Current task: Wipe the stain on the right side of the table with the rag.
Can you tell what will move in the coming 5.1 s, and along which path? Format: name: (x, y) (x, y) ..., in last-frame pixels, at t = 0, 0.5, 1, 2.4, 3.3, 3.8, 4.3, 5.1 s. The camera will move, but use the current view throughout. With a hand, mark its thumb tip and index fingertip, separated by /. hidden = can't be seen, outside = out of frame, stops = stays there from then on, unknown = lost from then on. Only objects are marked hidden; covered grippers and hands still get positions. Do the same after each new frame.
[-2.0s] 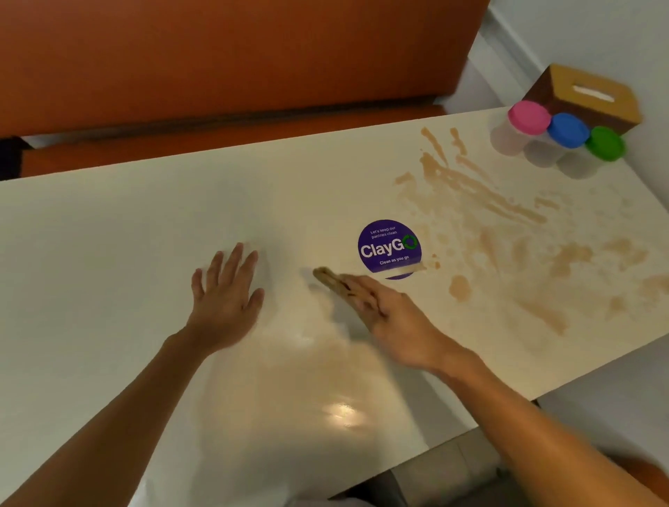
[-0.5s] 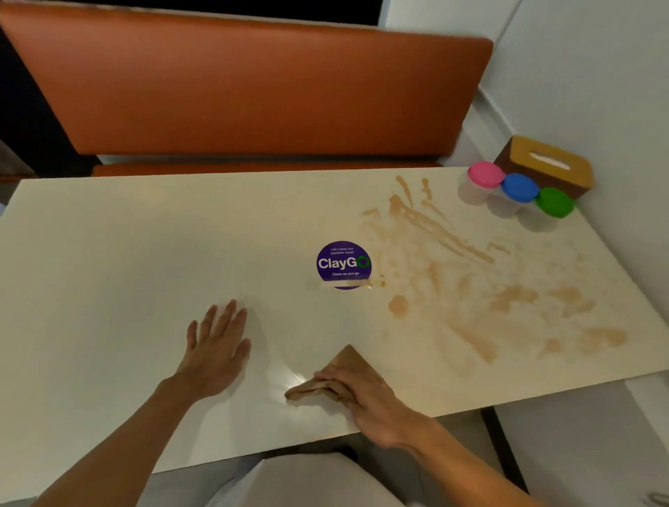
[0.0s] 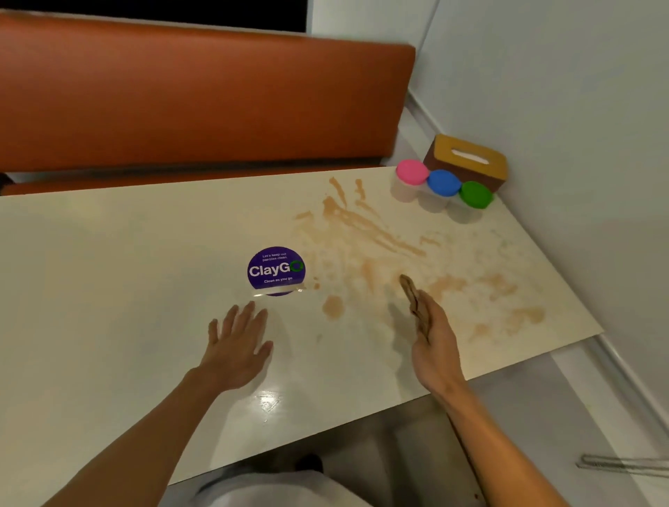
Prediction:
brown folded rag: (415, 305) (417, 348) (327, 371) (265, 412) (233, 381) (321, 418) (324, 329) (365, 176)
left hand: (270, 339)/(262, 307) (270, 342)/(260, 307) (266, 343)/(259, 307) (211, 335)/(210, 304) (151, 363)/(156, 330) (151, 366)/(154, 332) (201, 342)/(203, 317) (268, 224)/(263, 208)
right hand: (422, 328)/(410, 288) (391, 352)/(417, 316) (318, 384)/(312, 339) (258, 442)/(230, 398) (240, 408)/(201, 377) (323, 448)/(290, 429) (323, 326)/(306, 311) (362, 166)/(358, 161)

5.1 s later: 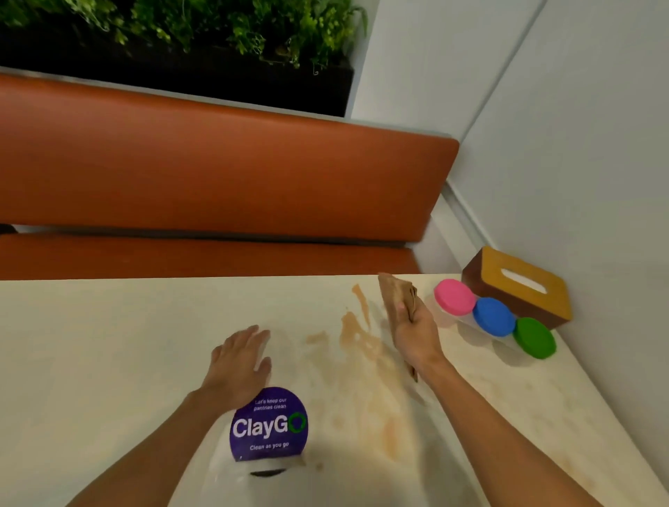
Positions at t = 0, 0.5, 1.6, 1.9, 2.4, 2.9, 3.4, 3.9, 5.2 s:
brown folded rag: (399, 314) (378, 300) (354, 380) (328, 298) (331, 352) (356, 406) (397, 329) (384, 356) (361, 364)
left hand: (269, 354)/(267, 327) (286, 333)/(278, 304) stops
right hand: (398, 302)/(392, 290) (356, 309)/(366, 274) (356, 397)/(321, 379) (332, 311)/(325, 285) (331, 374)/(302, 354) (361, 435)/(330, 428) (405, 346)/(393, 313) (358, 356)/(377, 321) (347, 383)/(337, 338)

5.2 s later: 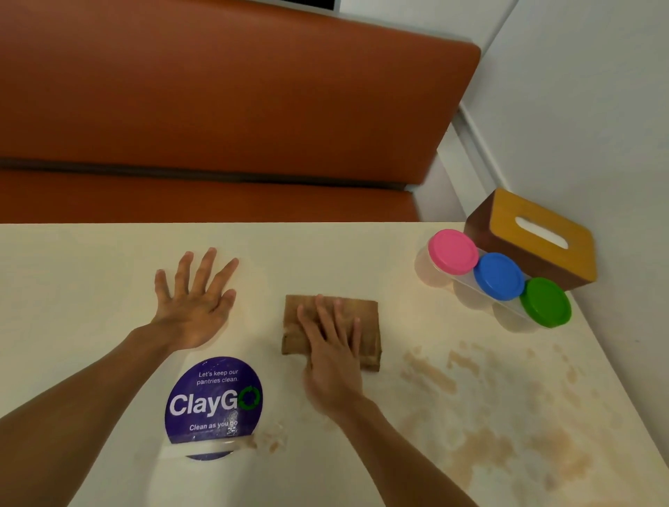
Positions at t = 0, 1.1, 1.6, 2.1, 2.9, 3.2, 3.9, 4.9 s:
brown folded rag: (331, 331) (323, 326) (355, 458) outside outside (380, 478) (367, 387) outside
left hand: (234, 292)/(232, 257) (235, 293)/(233, 257) (232, 294)/(231, 259) (245, 308)/(248, 284) outside (396, 435)/(400, 454) (376, 413)/(399, 367) outside
right hand: (314, 352)/(303, 301) (324, 346)/(299, 309) (357, 501)/(323, 449) outside outside (524, 444)/(509, 433) (494, 416)/(484, 382) (496, 420)/(485, 384)

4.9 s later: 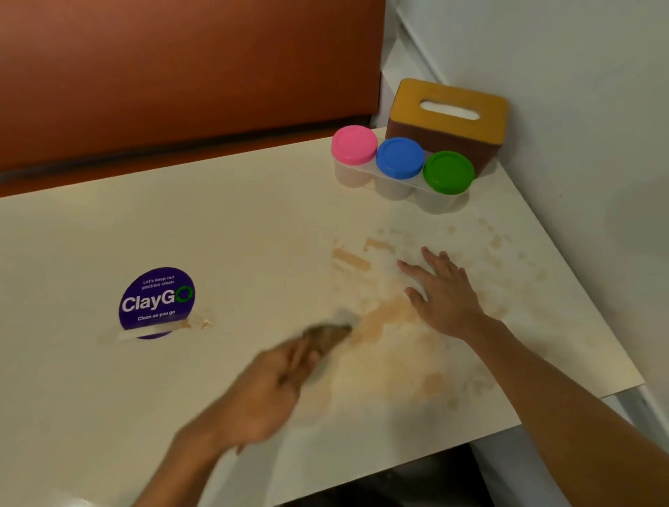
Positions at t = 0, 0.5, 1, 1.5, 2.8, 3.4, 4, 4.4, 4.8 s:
brown folded rag: (308, 355) (336, 228) (311, 305) (339, 444) (431, 466) (454, 365) (605, 327) (587, 356) (535, 374)
left hand: (325, 355)/(351, 346) (343, 245)/(367, 216) (320, 334)/(345, 291) (374, 486)/(382, 421) (479, 497)/(460, 416) (457, 331)/(470, 327) (383, 300)/(383, 271) (347, 317)/(342, 278) (354, 318)/(348, 280)
right hand: (410, 286)/(401, 259) (422, 282)/(418, 254) (421, 283)/(418, 258) (422, 283)/(417, 258) (427, 292)/(419, 273) (484, 361)/(457, 322) (600, 315)/(593, 297) (560, 371)/(564, 319) (512, 391)/(513, 333)

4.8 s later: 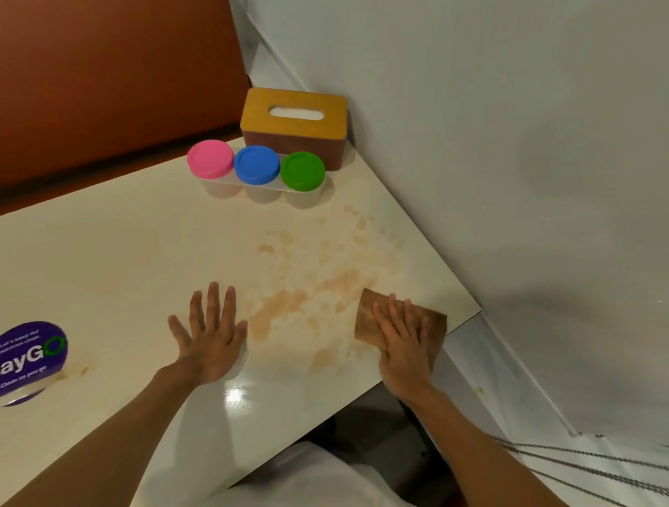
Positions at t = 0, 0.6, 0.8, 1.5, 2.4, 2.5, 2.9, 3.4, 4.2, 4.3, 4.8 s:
brown folded rag: (401, 327) (330, 379) (348, 336) (317, 352) (233, 284) (237, 292) (263, 367) (279, 368) (383, 202) (377, 187) (378, 213)
left hand: (242, 323)/(230, 289) (243, 323)/(231, 290) (228, 325)/(222, 293) (210, 333)/(206, 298) (180, 341)/(174, 306) (180, 340)/(173, 304) (179, 341)/(171, 308) (190, 341)/(175, 307) (260, 288)/(245, 256) (261, 284)/(240, 252) (265, 285)/(242, 250)
right hand: (389, 346)/(379, 298) (331, 400)/(301, 359) (358, 351)/(335, 321) (309, 376)/(289, 325) (242, 300)/(201, 280) (249, 312)/(203, 291) (273, 388)/(230, 380) (288, 375)/(264, 366) (396, 219)/(376, 197) (392, 198)/(370, 179) (385, 231)/(352, 206)

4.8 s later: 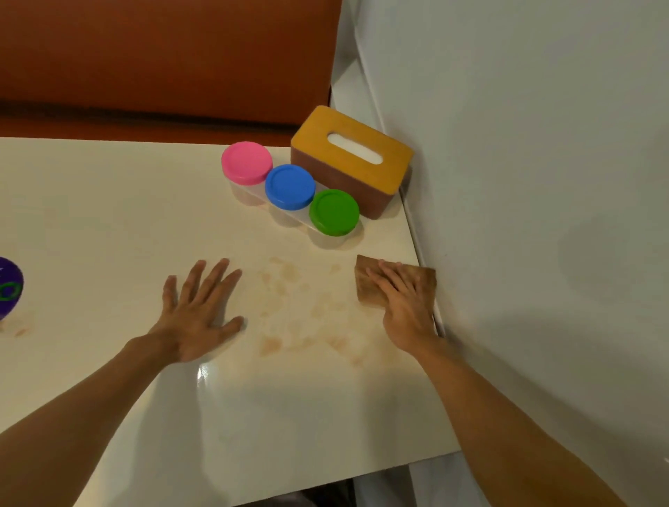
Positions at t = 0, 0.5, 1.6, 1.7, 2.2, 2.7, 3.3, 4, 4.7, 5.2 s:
brown folded rag: (396, 286) (385, 361) (380, 330) (369, 342) (274, 382) (193, 323) (217, 235) (260, 378) (255, 270) (315, 344)
left hand: (243, 317)/(236, 269) (241, 317)/(235, 270) (241, 316)/(233, 269) (241, 316)/(234, 270) (231, 307)/(235, 269) (159, 375)/(183, 304) (222, 247)/(242, 211) (268, 429)/(285, 369) (264, 284)/(275, 246) (328, 374)/(332, 341)
right hand: (395, 308)/(372, 267) (371, 378)/(359, 330) (361, 348)/(365, 297) (345, 355)/(358, 305) (252, 401)/(263, 339) (176, 321)/(179, 289) (355, 317)/(354, 295) (352, 317)/(352, 294) (367, 325)/(371, 293) (366, 324)/(370, 291)

